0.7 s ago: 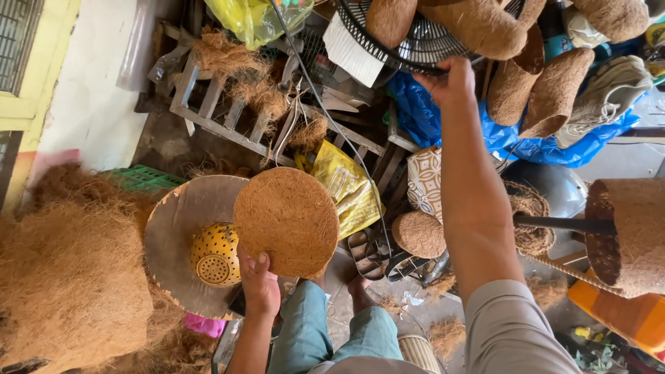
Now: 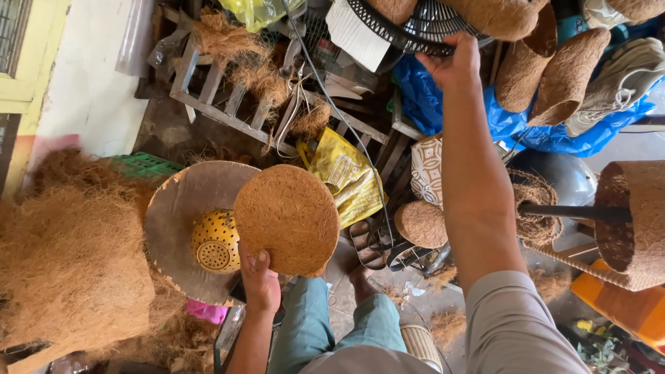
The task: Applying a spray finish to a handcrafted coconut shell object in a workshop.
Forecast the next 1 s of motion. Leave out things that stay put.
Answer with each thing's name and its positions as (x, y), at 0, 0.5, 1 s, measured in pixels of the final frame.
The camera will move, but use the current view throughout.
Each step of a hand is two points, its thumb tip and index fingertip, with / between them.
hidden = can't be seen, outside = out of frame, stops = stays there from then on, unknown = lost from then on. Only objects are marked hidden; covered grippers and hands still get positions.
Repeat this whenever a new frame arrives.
round brown coir disc: (287, 219) (284, 210) (269, 224)
black wire fan guard tray with coir pots: (431, 15) (423, 7) (444, 77)
left hand: (264, 256)/(245, 225) (261, 244)/(244, 216) (244, 266)/(229, 228)
right hand: (446, 41)/(451, 42) (443, 39)/(448, 34) (456, 111)/(453, 88)

